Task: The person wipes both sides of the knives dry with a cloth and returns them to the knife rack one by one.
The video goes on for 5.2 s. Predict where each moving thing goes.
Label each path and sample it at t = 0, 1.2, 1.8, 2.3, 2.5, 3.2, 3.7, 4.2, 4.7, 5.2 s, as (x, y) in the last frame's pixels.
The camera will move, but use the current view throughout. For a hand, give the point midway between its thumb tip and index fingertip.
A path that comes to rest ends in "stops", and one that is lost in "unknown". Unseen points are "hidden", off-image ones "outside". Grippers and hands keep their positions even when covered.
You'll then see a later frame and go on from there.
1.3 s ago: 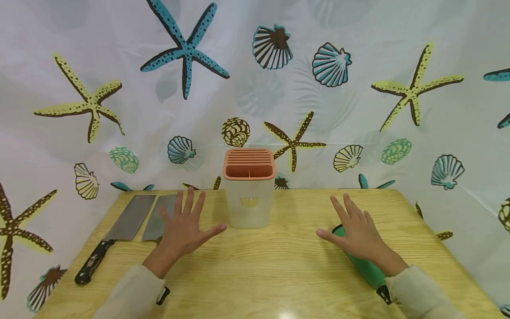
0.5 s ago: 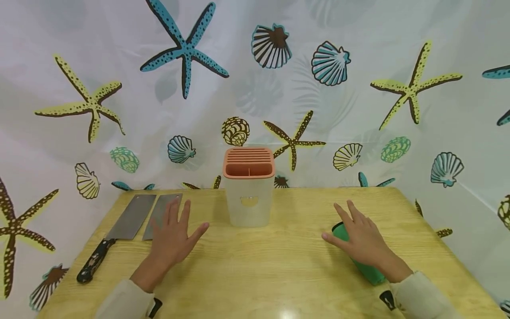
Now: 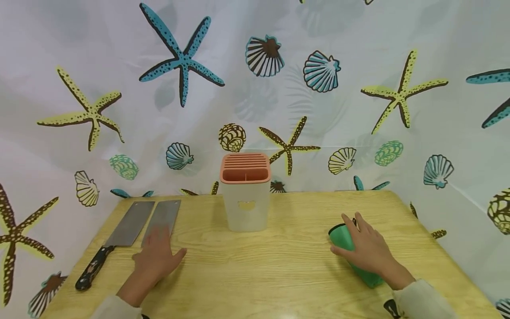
cleaver with olive-brown handle: (161, 223) (159, 227) (159, 227) (160, 224) (162, 220) (168, 211) (172, 204) (176, 194) (182, 183) (194, 183)
green cloth with black trim: (347, 244) (347, 244) (347, 244) (347, 244) (347, 244) (347, 244) (347, 244) (347, 244) (353, 238) (353, 233)
left hand: (182, 234) (166, 246) (160, 244) (162, 243) (163, 239) (168, 233) (172, 230) (174, 224) (179, 219) (189, 221)
right hand: (333, 228) (335, 237) (336, 237) (337, 237) (337, 237) (338, 236) (338, 236) (340, 235) (345, 233) (342, 229)

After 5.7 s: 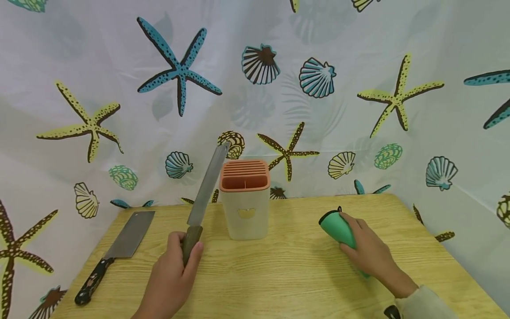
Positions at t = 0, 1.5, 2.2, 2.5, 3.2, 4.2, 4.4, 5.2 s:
cleaver with olive-brown handle: (203, 195) (249, 215) (255, 213) (255, 212) (247, 212) (257, 201) (260, 201) (259, 198)
green cloth with black trim: (343, 234) (309, 191) (290, 184) (279, 188) (263, 212) (262, 225) (263, 222) (253, 223)
left hand: (202, 236) (239, 257) (250, 251) (251, 249) (248, 248) (252, 250) (255, 253) (252, 248)
right hand: (338, 225) (304, 183) (285, 180) (277, 185) (260, 211) (256, 222) (258, 216) (251, 222)

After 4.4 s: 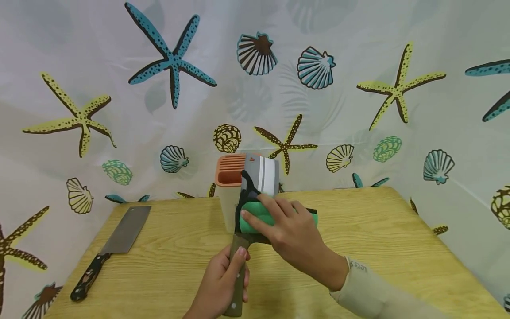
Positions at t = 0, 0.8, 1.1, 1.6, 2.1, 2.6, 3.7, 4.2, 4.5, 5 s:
cleaver with olive-brown handle: (257, 197) (255, 194) (258, 179) (261, 214) (255, 195) (263, 215) (255, 197) (265, 216) (260, 217) (253, 199)
green cloth with black trim: (260, 219) (250, 220) (256, 202) (267, 175) (247, 225) (268, 167) (247, 226) (276, 171) (264, 195) (252, 232)
left hand: (252, 249) (249, 245) (252, 248) (253, 254) (251, 250) (260, 264) (254, 256) (265, 266) (266, 264) (263, 259)
right hand: (254, 212) (247, 220) (251, 202) (260, 179) (244, 224) (263, 171) (245, 223) (268, 171) (258, 198) (247, 235)

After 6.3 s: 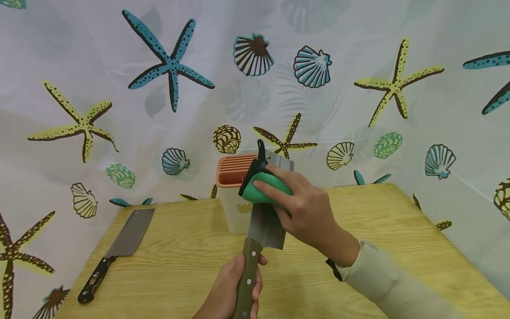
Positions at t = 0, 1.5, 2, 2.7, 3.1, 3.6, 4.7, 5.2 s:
cleaver with olive-brown handle: (267, 214) (268, 193) (261, 217) (255, 196) (256, 217) (258, 217) (255, 218) (262, 218)
green cloth with black trim: (269, 188) (260, 224) (270, 193) (262, 231) (265, 186) (265, 185) (262, 193) (276, 167)
left hand: (257, 253) (263, 255) (266, 260) (270, 262) (272, 269) (273, 267) (271, 266) (275, 273)
right hand: (264, 190) (258, 221) (265, 193) (257, 225) (261, 188) (262, 186) (259, 192) (267, 168)

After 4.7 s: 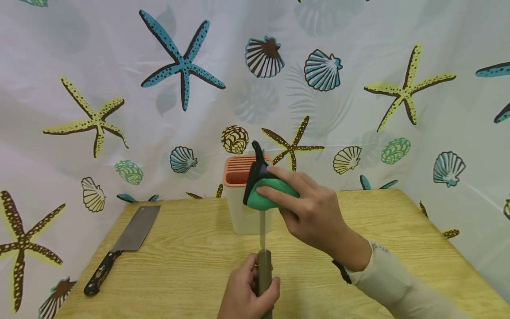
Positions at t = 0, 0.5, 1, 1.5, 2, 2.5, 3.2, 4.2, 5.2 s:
cleaver with olive-brown handle: (262, 218) (269, 218) (271, 220) (276, 221) (275, 219) (268, 217) (261, 230) (263, 212) (254, 210)
green cloth with black trim: (272, 193) (286, 168) (297, 172) (304, 175) (308, 175) (285, 178) (272, 209) (282, 188) (280, 199)
left hand: (277, 267) (281, 274) (280, 277) (281, 277) (281, 274) (278, 269) (275, 256) (269, 249) (281, 261)
right hand: (269, 192) (277, 169) (287, 150) (295, 151) (299, 150) (282, 180) (269, 209) (279, 188) (279, 200)

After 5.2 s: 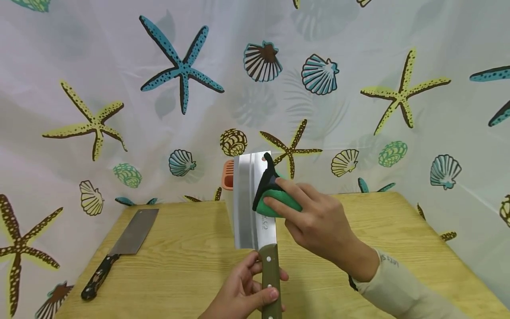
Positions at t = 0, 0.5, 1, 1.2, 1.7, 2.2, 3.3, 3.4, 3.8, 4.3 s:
cleaver with olive-brown handle: (252, 213) (248, 209) (258, 213) (260, 213) (253, 211) (249, 209) (261, 214) (256, 215) (260, 199) (270, 215)
green cloth with black trim: (278, 201) (274, 224) (282, 186) (284, 178) (280, 201) (277, 228) (281, 190) (277, 200) (266, 233) (280, 184)
right hand: (277, 202) (273, 222) (279, 187) (281, 180) (277, 202) (273, 227) (279, 191) (274, 202) (263, 236) (275, 187)

